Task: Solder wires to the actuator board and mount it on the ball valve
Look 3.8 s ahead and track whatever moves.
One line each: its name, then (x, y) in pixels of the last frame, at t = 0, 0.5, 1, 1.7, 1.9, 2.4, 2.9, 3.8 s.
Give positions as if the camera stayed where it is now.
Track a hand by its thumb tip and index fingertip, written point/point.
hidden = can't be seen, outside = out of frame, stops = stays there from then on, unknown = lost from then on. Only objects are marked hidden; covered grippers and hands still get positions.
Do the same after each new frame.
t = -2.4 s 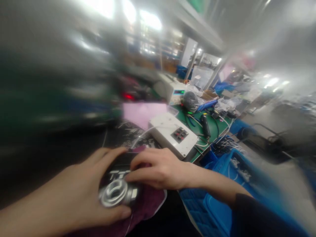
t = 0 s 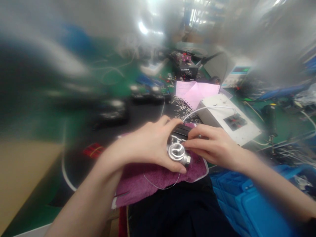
left hand: (185, 172)/(183, 123) (185, 173)/(184, 124) (185, 172)/(184, 123) (185, 173)/(184, 124) (184, 173)/(184, 124) (183, 174)/(184, 124) (181, 170)/(183, 124) (179, 167)/(181, 125)
right hand: (191, 149)/(184, 145) (193, 151)/(185, 146) (195, 150)/(184, 146) (197, 159)/(187, 150) (197, 159)/(188, 149) (195, 157)/(188, 149) (201, 153)/(194, 144) (230, 157)/(226, 150)

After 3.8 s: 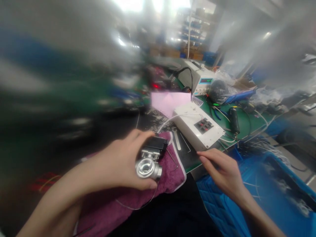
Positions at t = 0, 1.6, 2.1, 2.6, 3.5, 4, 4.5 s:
small silver wrench: hidden (220, 125) (206, 132) (178, 145) (178, 159) (183, 157) (172, 152)
left hand: (153, 182)/(154, 136) (146, 177)/(153, 135) (156, 186)/(157, 135) stops
right hand: (201, 160)/(197, 155) (224, 133)/(222, 130) unknown

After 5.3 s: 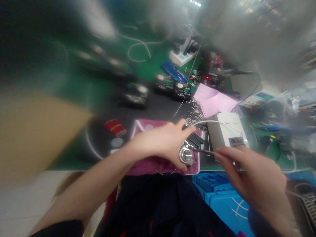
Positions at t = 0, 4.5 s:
steel ball valve with black actuator: (190, 148) (182, 152)
small silver wrench: (205, 151) (194, 157)
left hand: (187, 173)/(197, 131) (176, 171)/(190, 137)
right hand: (218, 159)/(217, 153) (198, 161)/(197, 165)

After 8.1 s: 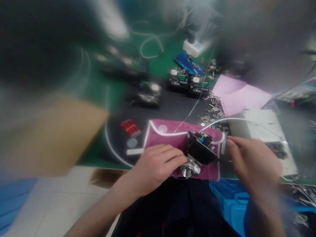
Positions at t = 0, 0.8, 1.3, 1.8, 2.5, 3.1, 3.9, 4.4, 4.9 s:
left hand: (179, 163)/(186, 163) (183, 162)/(188, 160) (185, 162)/(187, 161) (186, 158)/(190, 156) (186, 162)/(189, 159) (184, 161)/(186, 161) (186, 159)/(187, 159) (186, 160)/(190, 159) (189, 158)/(191, 159)

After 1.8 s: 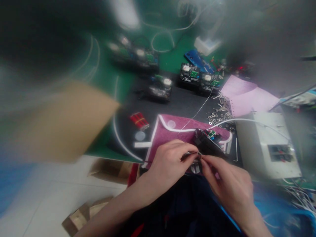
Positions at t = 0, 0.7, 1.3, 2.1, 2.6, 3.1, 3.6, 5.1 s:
left hand: (195, 154)/(199, 152) (195, 158)/(199, 155) (193, 157)/(195, 157) (195, 155)/(196, 155) (195, 156)/(199, 156) (198, 154)/(199, 156) (197, 153)/(199, 156) (198, 156)/(193, 158)
right hand: (204, 164)/(203, 159) (203, 163)/(199, 157) (203, 169)/(200, 163) (202, 168)/(200, 162) (203, 168)/(201, 162) (205, 169)/(204, 163) (205, 168)/(204, 162) (229, 160)/(232, 158)

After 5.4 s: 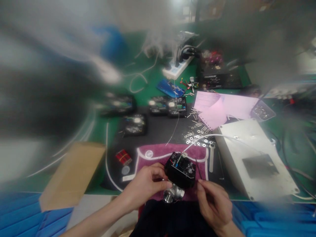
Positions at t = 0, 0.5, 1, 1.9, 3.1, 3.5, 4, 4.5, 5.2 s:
right hand: (202, 184)/(200, 183) (201, 184)/(199, 182) (200, 183)/(198, 180) (199, 182)/(198, 178) stops

